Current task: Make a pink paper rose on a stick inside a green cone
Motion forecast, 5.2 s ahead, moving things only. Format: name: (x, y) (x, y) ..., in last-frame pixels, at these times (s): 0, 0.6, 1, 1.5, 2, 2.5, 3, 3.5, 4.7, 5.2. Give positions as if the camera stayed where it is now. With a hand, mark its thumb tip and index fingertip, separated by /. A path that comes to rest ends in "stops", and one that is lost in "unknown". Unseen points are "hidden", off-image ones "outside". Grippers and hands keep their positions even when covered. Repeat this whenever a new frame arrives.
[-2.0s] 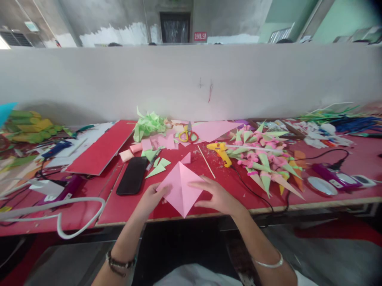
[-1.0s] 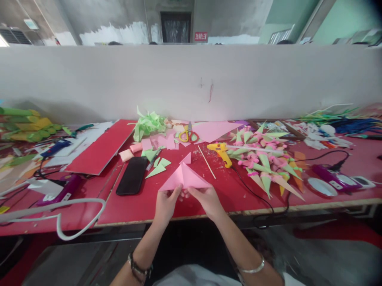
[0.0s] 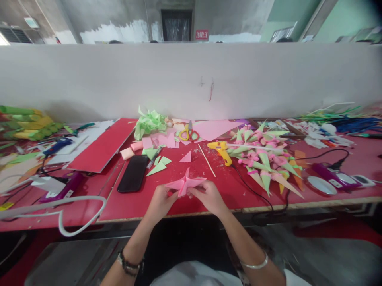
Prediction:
pink folded paper sheet: (185, 184) (182, 188) (182, 189) (182, 195) (187, 189) (188, 188) (183, 189) (186, 194) (190, 193) (190, 189)
left hand: (183, 192)/(188, 191) (185, 190)/(185, 191) (185, 190)/(183, 198) (186, 191)/(185, 201) (187, 196)/(184, 206) (182, 190)/(179, 202) (177, 189)/(174, 202) (180, 191)/(177, 204) (184, 191)/(179, 204) (185, 195)/(186, 208)
right hand: (188, 188)/(186, 190) (185, 194)/(180, 189) (192, 183)/(193, 180) (190, 188)/(188, 190) (194, 186)/(194, 191) (192, 188)/(188, 187) (187, 202)/(181, 190) (188, 197)/(186, 194) (196, 190)/(184, 184) (190, 195)/(190, 199)

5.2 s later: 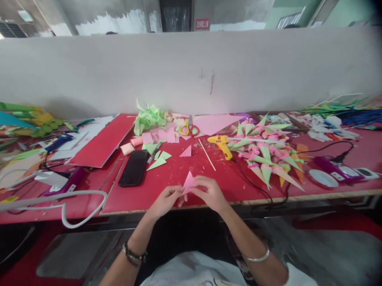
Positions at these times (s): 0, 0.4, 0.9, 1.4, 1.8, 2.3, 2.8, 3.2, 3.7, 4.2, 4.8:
pink folded paper sheet: (189, 183) (190, 181) (191, 185) (188, 182) (184, 193) (178, 195) (184, 179) (177, 177) (178, 177) (179, 172) (176, 168)
thin wooden stick: (207, 155) (207, 155) (207, 155) (207, 155) (207, 155) (207, 155) (207, 155) (207, 155) (207, 158) (181, 174) (187, 175)
left hand: (184, 188)/(186, 201) (189, 189)/(189, 200) (191, 193)/(190, 206) (189, 191)/(193, 200) (185, 187)/(185, 198) (174, 179)/(172, 192) (184, 184)/(184, 190) (176, 179)/(174, 188) (175, 179)/(175, 189) (176, 175)/(175, 183) (174, 171)/(172, 180)
right hand: (190, 188)/(189, 192) (190, 186)/(195, 185) (191, 181)/(195, 193) (189, 183)/(197, 194) (187, 185)/(194, 197) (181, 188)/(190, 201) (187, 178)/(189, 191) (207, 163)/(202, 158) (211, 165)/(211, 163) (198, 176)/(190, 173) (196, 171)/(190, 170)

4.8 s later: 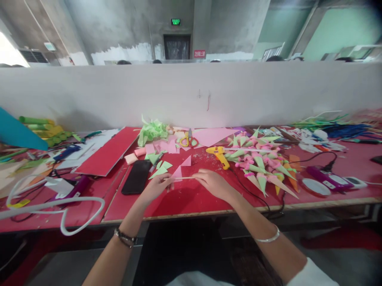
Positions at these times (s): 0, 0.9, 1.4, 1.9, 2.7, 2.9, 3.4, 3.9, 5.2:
pink folded paper sheet: (177, 175) (185, 166) (186, 167) (189, 168) (190, 163) (190, 163) (187, 166) (189, 165) (184, 167)
thin wooden stick: (188, 178) (198, 167) (198, 162) (198, 163) (197, 161) (196, 161) (201, 163) (197, 160) (203, 167)
left hand: (175, 178)/(174, 187) (182, 168)/(179, 176) (183, 169)/(181, 175) (185, 171)/(185, 176) (184, 162)/(185, 167) (185, 162)/(185, 169) (182, 161)/(181, 171) (185, 164)/(182, 170) (182, 162)/(178, 173)
right hand: (196, 178)/(190, 178) (189, 169)/(192, 175) (186, 171)/(187, 171) (188, 171)/(184, 171) (189, 166)/(185, 168) (189, 165)/(185, 169) (191, 168)/(183, 164) (189, 165)/(186, 173) (188, 169)/(188, 169)

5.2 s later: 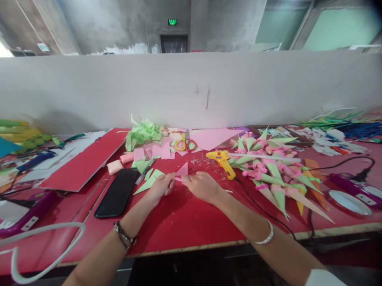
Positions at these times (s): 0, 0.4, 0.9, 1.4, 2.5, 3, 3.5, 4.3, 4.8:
pink folded paper sheet: (178, 179) (181, 182) (179, 178) (180, 178) (180, 193) stops
small pink paper triangle: (184, 170) (184, 170) (184, 170) (184, 170) (184, 170) (173, 168) (184, 169) (184, 173) (184, 173)
thin wooden stick: (204, 185) (201, 185) (203, 184) (201, 182) (194, 167) (192, 167) (186, 177) stops
left hand: (176, 172)/(171, 188) (178, 174)/(173, 191) (176, 170)/(173, 189) (176, 171)/(175, 187) (172, 171)/(170, 173) (171, 168)/(173, 167) (177, 175)/(179, 179) (176, 172)/(178, 186) (179, 174)/(177, 190)
right hand: (184, 182)/(184, 180) (182, 181)/(182, 193) (183, 182)/(186, 182) (183, 181)/(183, 181) (187, 167)/(187, 170) (187, 168)/(184, 161) (181, 175)/(187, 188) (180, 179)/(180, 184) (182, 178)/(187, 191)

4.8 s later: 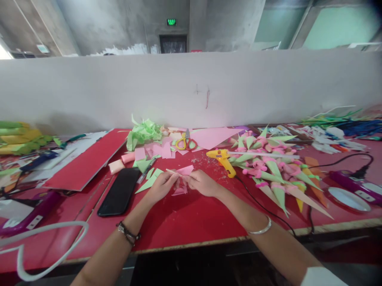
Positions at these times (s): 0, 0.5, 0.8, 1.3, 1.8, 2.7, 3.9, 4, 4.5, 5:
small pink paper triangle: (185, 171) (185, 174) (183, 175) (184, 175) (186, 175) (183, 178) stops
thin wooden stick: (187, 177) (187, 179) (187, 179) (187, 178) (189, 177) (196, 179) (205, 178) stops
left hand: (180, 173)/(178, 188) (179, 173)/(171, 189) (178, 169)/(172, 187) (178, 168)/(174, 184) (179, 173)/(175, 180) (180, 179)/(176, 182) (181, 173)/(176, 185) (181, 172)/(175, 184) (180, 177)/(178, 183) (180, 174)/(174, 187)
right hand: (183, 176)/(188, 189) (181, 180)/(186, 192) (181, 179)/(179, 179) (182, 177)/(181, 182) (182, 178)/(185, 191) (183, 179)/(186, 191) (183, 178)/(188, 178) (183, 178)/(188, 178) (182, 180)/(187, 183) (183, 181)/(188, 180)

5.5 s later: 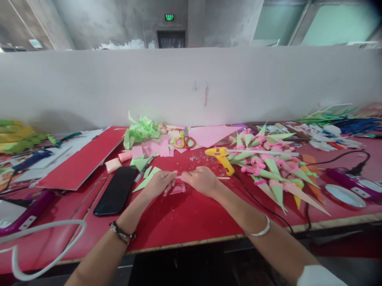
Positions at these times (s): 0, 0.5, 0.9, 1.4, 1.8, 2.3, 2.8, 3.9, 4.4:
small pink paper triangle: (178, 177) (180, 172) (168, 163) (180, 171) stops
thin wooden stick: (205, 177) (203, 176) (190, 171) (199, 175) stops
left hand: (177, 171)/(172, 186) (175, 171)/(174, 176) (165, 165)/(164, 166) (175, 175)/(177, 175) (176, 175)/(177, 174) (179, 176)/(180, 176) (178, 178)/(179, 179) stops
right hand: (183, 178)/(186, 179) (182, 177)/(184, 171) (192, 172)/(190, 169) (183, 176)/(179, 170) (181, 177)/(179, 171) (181, 175)/(181, 172) (184, 173)/(182, 173) (189, 169)/(188, 172) (187, 170)/(182, 168)

